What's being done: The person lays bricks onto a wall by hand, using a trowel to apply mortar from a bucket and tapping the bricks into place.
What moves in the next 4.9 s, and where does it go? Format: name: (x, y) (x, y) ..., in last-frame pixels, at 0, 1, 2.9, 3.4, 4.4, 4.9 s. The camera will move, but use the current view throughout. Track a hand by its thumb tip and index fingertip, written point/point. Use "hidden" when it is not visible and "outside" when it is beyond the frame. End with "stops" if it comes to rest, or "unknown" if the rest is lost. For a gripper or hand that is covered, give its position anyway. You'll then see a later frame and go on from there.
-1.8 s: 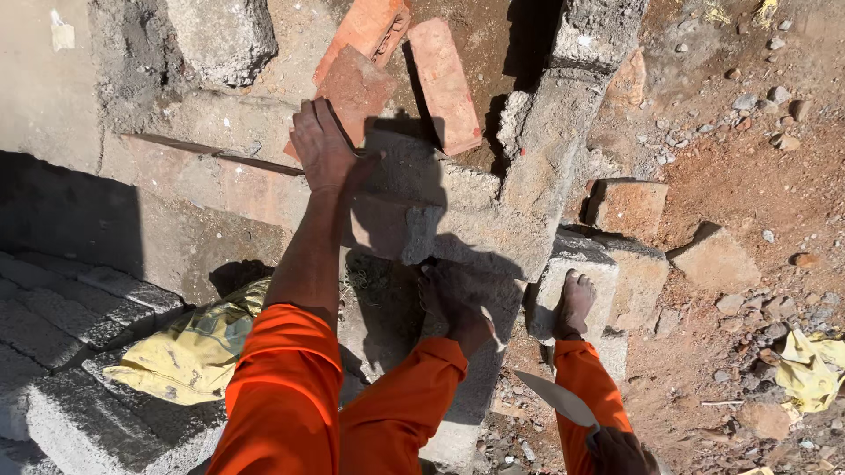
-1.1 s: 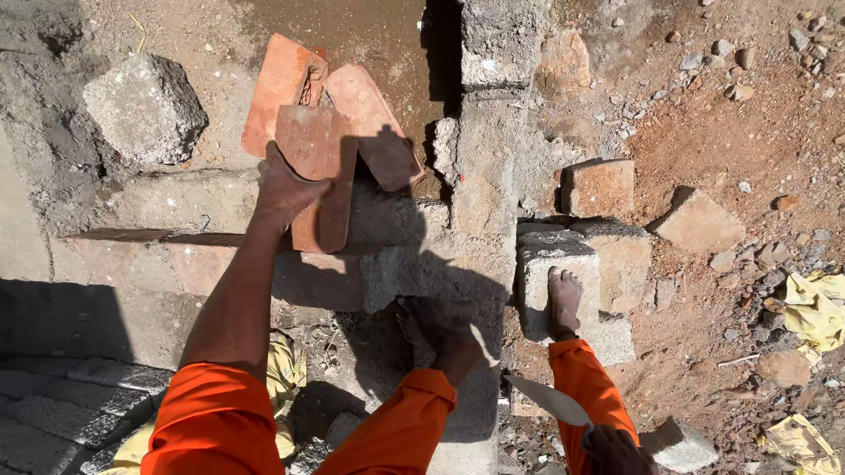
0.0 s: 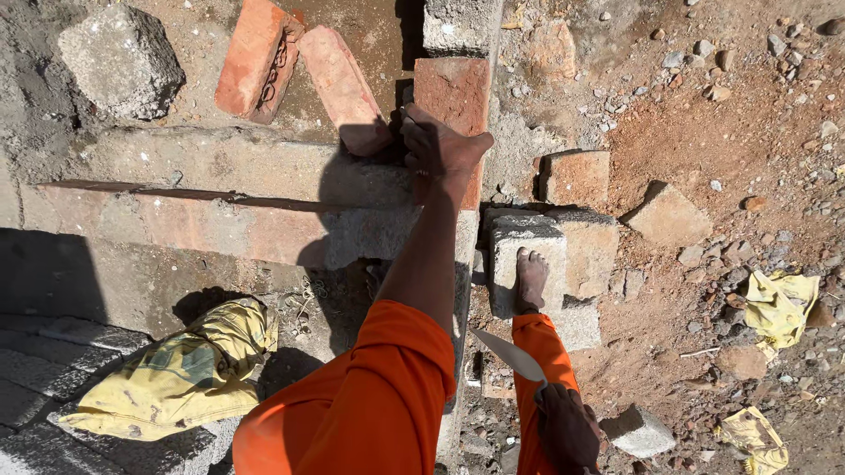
red clay brick: (450, 127) (378, 354) (364, 399) (420, 428) (447, 441) outside
steel trowel with wooden handle: (523, 364) (555, 353) (556, 458) outside outside outside
left hand: (491, 138)/(405, 106) (334, 374)/(357, 353) (259, 435)/(356, 347) (288, 444)/(384, 343) outside/(411, 361) outside/(397, 391)
right hand: (535, 395)/(539, 388) (546, 373)/(558, 363) outside outside outside outside

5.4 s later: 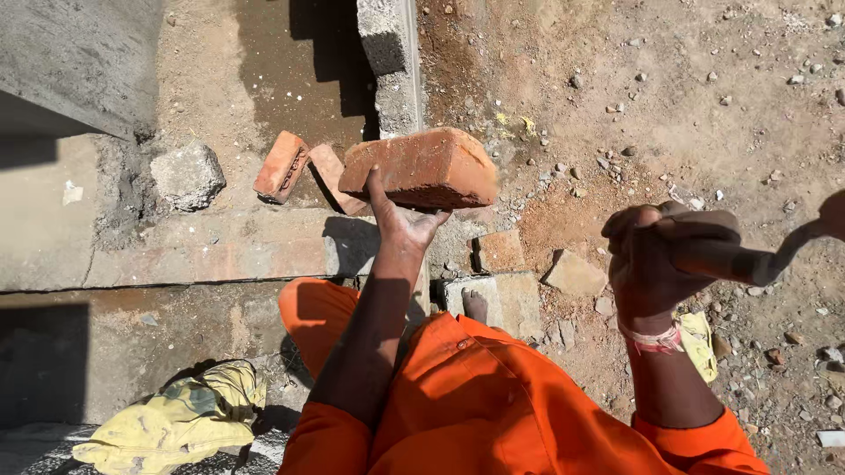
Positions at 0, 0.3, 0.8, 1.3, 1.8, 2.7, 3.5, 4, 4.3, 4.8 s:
red clay brick: (420, 168) (415, 169) (430, 161) (425, 147) (436, 155) (459, 153) (436, 140) (434, 146) (434, 170) (430, 182)
steel trowel with wooden handle: (799, 240) (742, 174) (794, 306) (538, 157) (637, 167) (738, 221) (784, 310) (819, 378) (844, 256) (645, 226)
left hand: (372, 163)/(397, 168) (378, 161)/(401, 157) (383, 149)/(412, 147) (389, 148)/(417, 143) (394, 137)/(420, 133) (367, 169)/(418, 153) (368, 158)/(402, 116) (372, 178)/(409, 133) (380, 191)/(415, 154) (374, 208)/(407, 168)
right hand: (591, 227)/(593, 235) (554, 226)/(560, 228) (539, 237)/(546, 235) (524, 247)/(534, 246) (567, 240)/(577, 244) (582, 260)/(599, 263) (699, 280)/(708, 284) (640, 283)/(642, 284) (642, 244)/(660, 245) (596, 278)/(614, 269)

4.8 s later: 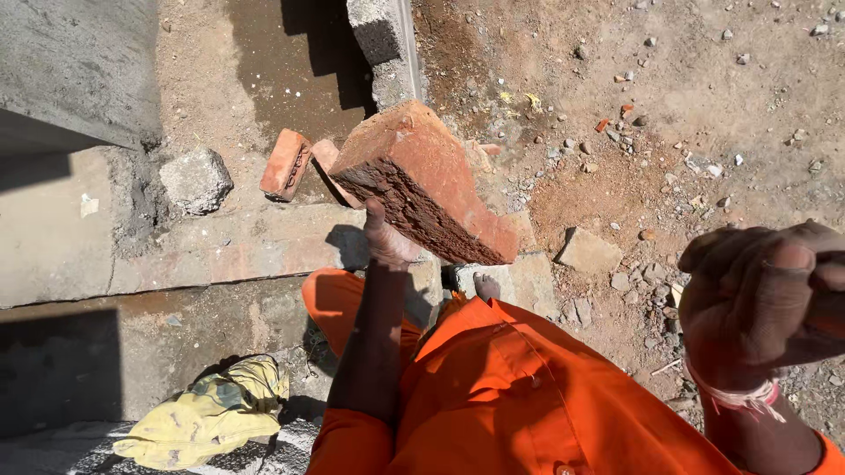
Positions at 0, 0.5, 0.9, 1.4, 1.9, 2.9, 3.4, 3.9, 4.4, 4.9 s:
red clay brick: (422, 182) (442, 207) (441, 215) (442, 231) (452, 201) (462, 234) (477, 216) (476, 189) (443, 162) (444, 175)
steel trowel with wooden handle: (634, 201) (521, 197) (510, 162) (543, 158) (684, 68) (530, 82) (657, 165) (563, 236) (533, 181) (588, 155)
left hand: (369, 212)/(399, 172) (387, 226)/(412, 200) (393, 229)/(413, 208) (403, 235)/(421, 226) (416, 230)/(424, 220) (407, 229)/(455, 214) (422, 206)/(460, 189) (435, 169)/(463, 154) (414, 139)/(437, 143) (411, 160)/(430, 156)
right hand: (590, 258)/(607, 247) (554, 283)/(567, 271) (553, 248)/(576, 253) (569, 254)/(580, 243) (578, 246)/(587, 234) (495, 190)/(485, 153) (608, 219)/(619, 211) (560, 290)/(563, 280) (543, 243)/(553, 244) (561, 248)/(568, 251)

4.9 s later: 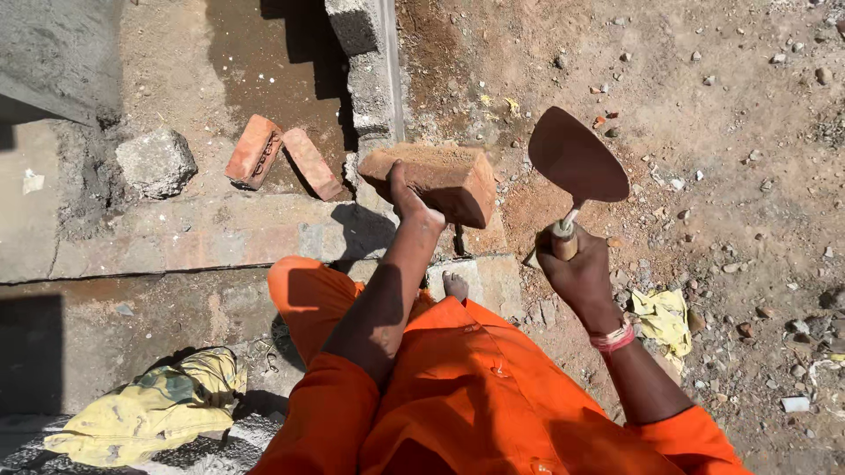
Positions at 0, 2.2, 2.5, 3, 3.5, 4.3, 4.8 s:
red clay brick: (432, 181) (460, 198) (451, 205) (487, 247) (465, 221) (443, 190) (437, 213)
steel trowel with wooden handle: (577, 169) (550, 205) (811, 328) (747, 153) (552, 202) (516, 213) (524, 213)
left hand: (398, 164)/(419, 161) (422, 199)/(443, 188) (415, 217)/(430, 204) (445, 179)/(484, 168) (411, 188)/(444, 171) (404, 182)/(417, 171) (398, 184)/(408, 171)
right hand: (546, 262)/(553, 265) (576, 304)/(591, 307) (631, 266)/(637, 273) (630, 274)/(648, 260) (553, 287)/(557, 277) (537, 275)/(547, 266) (546, 264)/(552, 254)

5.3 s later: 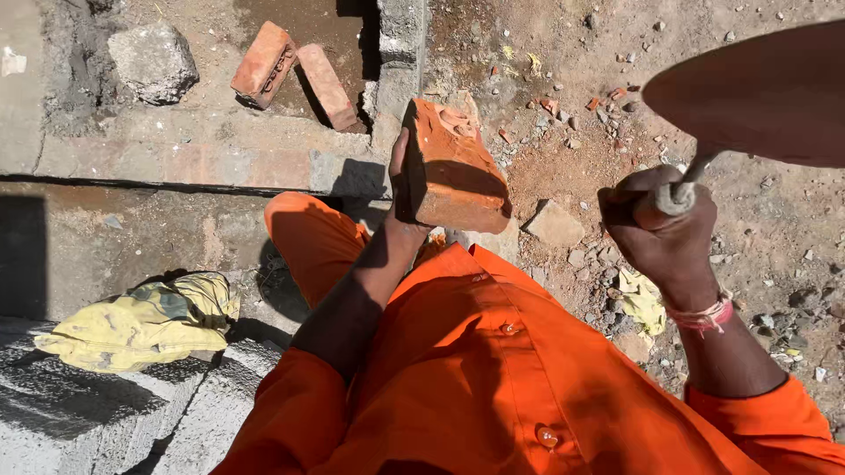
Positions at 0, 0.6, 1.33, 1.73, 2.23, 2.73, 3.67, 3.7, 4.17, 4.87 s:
red clay brick: (454, 166) (417, 232) (485, 183) (480, 198) (459, 194) (392, 210) (363, 178) (362, 179) (269, 179) (325, 204)
steel trowel with wooden handle: (746, 112) (579, 165) (527, 165) (539, 153) (519, 134) (550, 102) (473, 176) (467, 191) (552, 155) (471, 179)
left hand: (400, 134)/(430, 119) (430, 140)/(462, 136) (441, 133)/(472, 123) (440, 136)/(475, 130) (427, 140)/(464, 132) (298, 183)/(361, 137) (324, 177)/(345, 147) (325, 177)/(345, 147) (208, 184)/(240, 143) (295, 212)/(340, 181)
right hand: (618, 212)/(624, 213) (529, 217)/(538, 214) (584, 216)/(586, 211) (581, 225)/(588, 227) (554, 211)/(558, 207) (525, 212)/(529, 205) (495, 243)/(496, 233) (497, 241)/(498, 232) (537, 253)/(542, 251) (501, 243)/(507, 230)

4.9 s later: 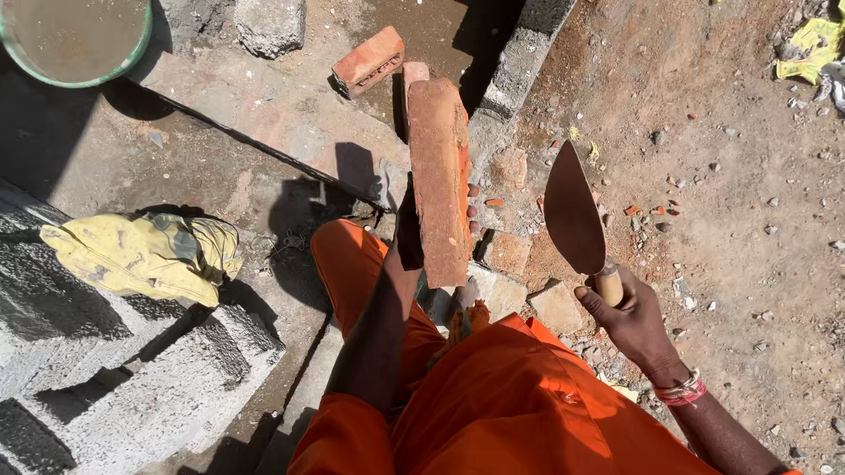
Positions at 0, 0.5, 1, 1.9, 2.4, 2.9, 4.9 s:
red clay brick: (438, 182) (488, 200) (497, 211) (475, 202) (473, 223) (481, 225) (312, 146)
steel trowel with wooden handle: (578, 224) (700, 173) (578, 183) (819, 297) (787, 251) (536, 193) (548, 319)
left hand: (411, 176)/(461, 169) (456, 193)/(475, 189) (463, 196)/(484, 194) (452, 205)/(472, 200) (460, 221)/(475, 217) (454, 211)/(474, 210) (458, 133)/(418, 112)
right hand: (578, 294)/(587, 285) (609, 235)/(623, 244) (583, 265)/(590, 269) (677, 265)/(671, 264) (628, 237)/(639, 237) (548, 240)/(557, 232) (522, 336)/(528, 346)

